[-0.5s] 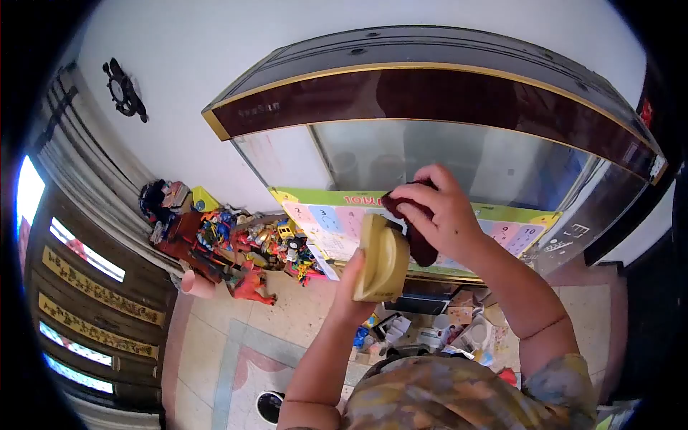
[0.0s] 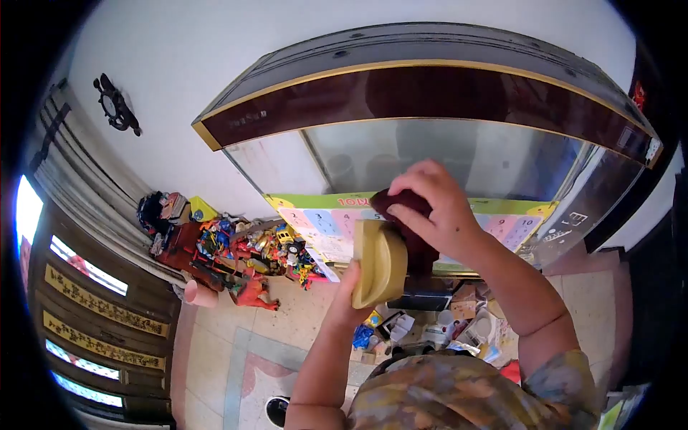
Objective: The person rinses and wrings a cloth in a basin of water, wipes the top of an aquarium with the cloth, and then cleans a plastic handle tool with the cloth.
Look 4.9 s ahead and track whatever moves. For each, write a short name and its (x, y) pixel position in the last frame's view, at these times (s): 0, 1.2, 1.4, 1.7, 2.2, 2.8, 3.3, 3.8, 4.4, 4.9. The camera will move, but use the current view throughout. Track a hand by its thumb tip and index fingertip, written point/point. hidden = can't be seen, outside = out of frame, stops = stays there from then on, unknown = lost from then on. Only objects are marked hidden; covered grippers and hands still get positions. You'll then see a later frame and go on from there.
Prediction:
yellow plastic handle tool: (378, 263) (366, 269) (374, 269) (371, 267) (366, 266) (371, 260) (364, 259) (355, 261) (370, 257) (375, 257)
maroon cloth: (412, 226) (419, 237) (415, 232) (422, 247) (436, 246) (420, 251) (404, 251) (426, 239) (408, 244) (408, 248)
left hand: (352, 261)/(381, 248) (337, 274)/(364, 255) (346, 274)/(369, 252) (350, 279)/(365, 249) (342, 273)/(372, 246) (349, 257)/(369, 240) (343, 256)/(366, 238) (331, 258)/(356, 241) (355, 260)/(365, 243) unknown
right hand: (398, 210)/(397, 196) (411, 234)/(403, 229) (408, 230)/(398, 225) (411, 236)/(401, 230) (424, 221)/(415, 213) (421, 194)/(410, 194) (419, 249)/(407, 201) (427, 233)/(421, 198) (403, 251)/(402, 210) (405, 256)/(405, 218)

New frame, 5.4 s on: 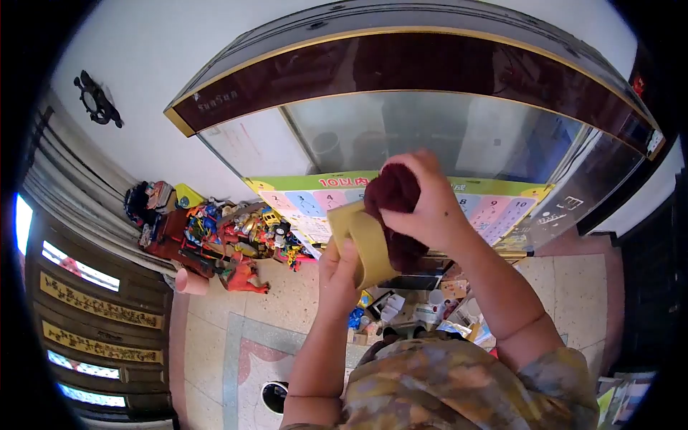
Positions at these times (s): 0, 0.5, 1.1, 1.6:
yellow plastic handle tool: (362, 244) (343, 239) (335, 242) (312, 242)
maroon cloth: (396, 210) (412, 227) (382, 250) (398, 251)
left hand: (344, 240)/(354, 222) (318, 239)/(349, 219) (318, 246)/(328, 225) (283, 246)/(315, 218)
right hand: (389, 212)/(392, 171) (409, 237)/(405, 190) (372, 255)/(365, 226) (400, 257)/(384, 235)

